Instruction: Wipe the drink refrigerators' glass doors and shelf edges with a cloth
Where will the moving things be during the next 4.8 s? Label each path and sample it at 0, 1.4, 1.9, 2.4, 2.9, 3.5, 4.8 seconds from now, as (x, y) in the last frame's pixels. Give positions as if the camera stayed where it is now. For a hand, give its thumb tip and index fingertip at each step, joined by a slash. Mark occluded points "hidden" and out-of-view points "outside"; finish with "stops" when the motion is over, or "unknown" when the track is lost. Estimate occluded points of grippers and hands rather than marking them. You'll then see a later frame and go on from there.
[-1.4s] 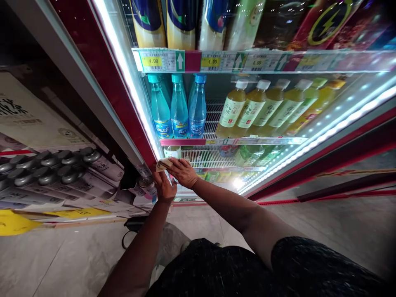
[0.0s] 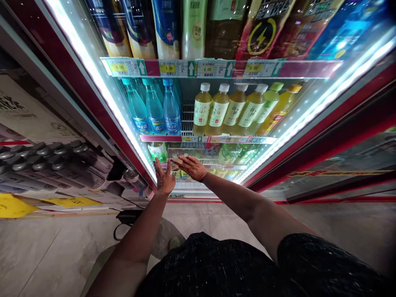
beige cleaning cloth: (178, 163) (209, 169) (218, 165) (226, 162) (231, 167) (244, 160) (246, 156)
left hand: (173, 176)/(168, 160) (187, 179)/(183, 161) stops
right hand: (184, 169)/(174, 165) (215, 172)/(208, 171) (225, 171)/(217, 169) (234, 169)/(225, 168) (241, 171)/(232, 170) (252, 169)/(242, 166) (251, 162)/(245, 160)

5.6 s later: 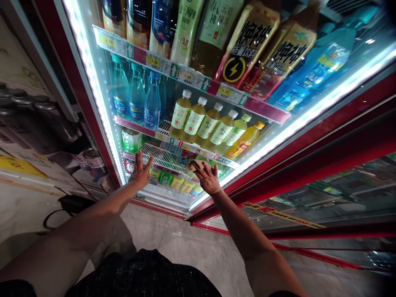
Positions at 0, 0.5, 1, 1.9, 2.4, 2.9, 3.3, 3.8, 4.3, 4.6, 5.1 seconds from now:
beige cleaning cloth: (195, 166) (190, 158) (178, 154) (170, 155) (170, 151) (154, 142) (140, 138) (129, 140) (116, 131) (113, 131) (115, 121)
left hand: (146, 172)/(152, 155) (146, 173)/(151, 156) (145, 174)/(151, 157) (131, 165)/(136, 147) (126, 161)/(128, 142) (124, 160)/(127, 143) (121, 159)/(125, 145) (118, 156)/(122, 144) (114, 152)/(113, 140) (112, 150)/(112, 140) (112, 148)/(112, 137)
right hand: (198, 173)/(191, 169) (190, 168)/(185, 165) (182, 166)/(176, 162) (169, 164)/(163, 157) (164, 161)/(159, 152) (151, 156)/(146, 146) (140, 153)/(134, 143) (130, 149)/(123, 139) (115, 141)/(109, 131) (112, 139)/(106, 130) (111, 133)/(105, 122)

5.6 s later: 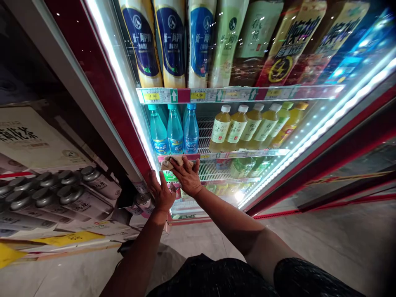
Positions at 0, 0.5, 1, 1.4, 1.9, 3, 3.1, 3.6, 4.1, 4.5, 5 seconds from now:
beige cleaning cloth: (171, 163) (191, 166) (202, 164) (213, 165) (213, 163) (227, 160) (223, 161) (227, 167) (244, 160) (251, 160) (254, 156)
left hand: (171, 183)/(160, 171) (180, 178)/(164, 166) (187, 180)/(179, 167) (191, 182)/(187, 168) (198, 182)/(195, 169) (202, 182)/(199, 167) (203, 182)/(198, 167) (205, 183)/(198, 166) (206, 183)/(197, 166) stops
right hand: (176, 176)/(168, 168) (195, 174)/(186, 169) (205, 174)/(196, 169) (215, 174)/(206, 169) (217, 174)/(208, 168) (230, 171)/(222, 166) (230, 172)/(221, 166) (232, 175)/(223, 169) (244, 170)/(237, 165) (250, 170)/(243, 164) (253, 168)/(248, 161)

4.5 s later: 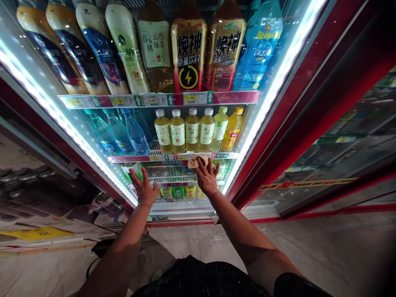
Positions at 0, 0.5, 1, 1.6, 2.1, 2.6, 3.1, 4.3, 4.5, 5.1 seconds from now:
beige cleaning cloth: (197, 162) (199, 158) (201, 162) (223, 158) (233, 155) (236, 159) (241, 154) (232, 152) (231, 157) (219, 152)
right hand: (195, 172)/(188, 166) (198, 170)/(193, 163) (200, 172)/(198, 166) (212, 168)/(220, 157) (219, 162)/(232, 154) (223, 163)/(233, 154) (226, 160)/(233, 155) (221, 163)/(221, 154) (219, 164)/(218, 157) (209, 163)/(207, 156)

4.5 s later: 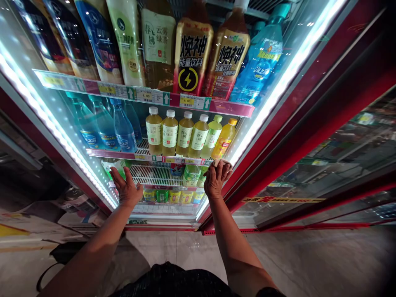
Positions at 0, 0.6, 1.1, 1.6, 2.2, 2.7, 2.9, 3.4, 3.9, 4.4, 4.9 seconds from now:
beige cleaning cloth: (220, 166) (209, 159) (203, 161) (198, 159) (185, 158) (176, 161) (179, 154) (161, 156) (155, 159) (154, 153) (132, 151)
left hand: (140, 184)/(124, 166) (140, 183)/(125, 166) (139, 168)/(132, 153) (141, 165)/(138, 151) (140, 168)/(138, 154) (137, 170)/(138, 156) (134, 170)/(135, 156) (120, 169)/(115, 153) (110, 171)/(109, 156) (106, 169)/(102, 154) (100, 169)/(104, 157)
right hand: (208, 172)/(207, 164) (198, 170)/(196, 162) (193, 169)/(190, 161) (188, 166)/(187, 155) (180, 169)/(177, 157) (170, 170)/(166, 161) (169, 167)/(167, 155) (157, 168)/(151, 157) (147, 167)/(141, 157) (144, 164)/(140, 152) (126, 164)/(119, 153)

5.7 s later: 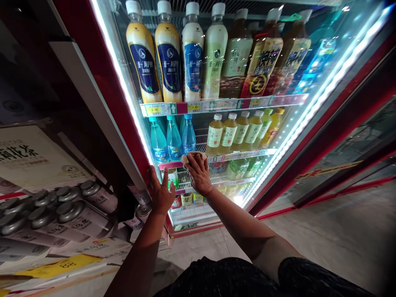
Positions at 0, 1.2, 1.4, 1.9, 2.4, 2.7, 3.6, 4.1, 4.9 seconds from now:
beige cleaning cloth: (192, 158) (178, 161) (177, 156) (163, 159) (159, 163) (159, 157) (175, 144) (183, 143) (200, 145)
left hand: (171, 183)/(167, 168) (166, 186)/(168, 173) (166, 186)/(168, 174) (166, 187)/(168, 177) (169, 186)/(167, 176) (171, 182)/(156, 171) (175, 170)/(153, 158) (173, 169)/(151, 157) (181, 165)/(161, 154)
right hand: (191, 171)/(184, 163) (177, 174)/(169, 168) (173, 172)/(165, 165) (165, 174)/(157, 168) (161, 173)/(150, 167) (160, 169)/(151, 163) (173, 159)/(163, 151) (183, 159)/(173, 152) (198, 160)/(190, 153)

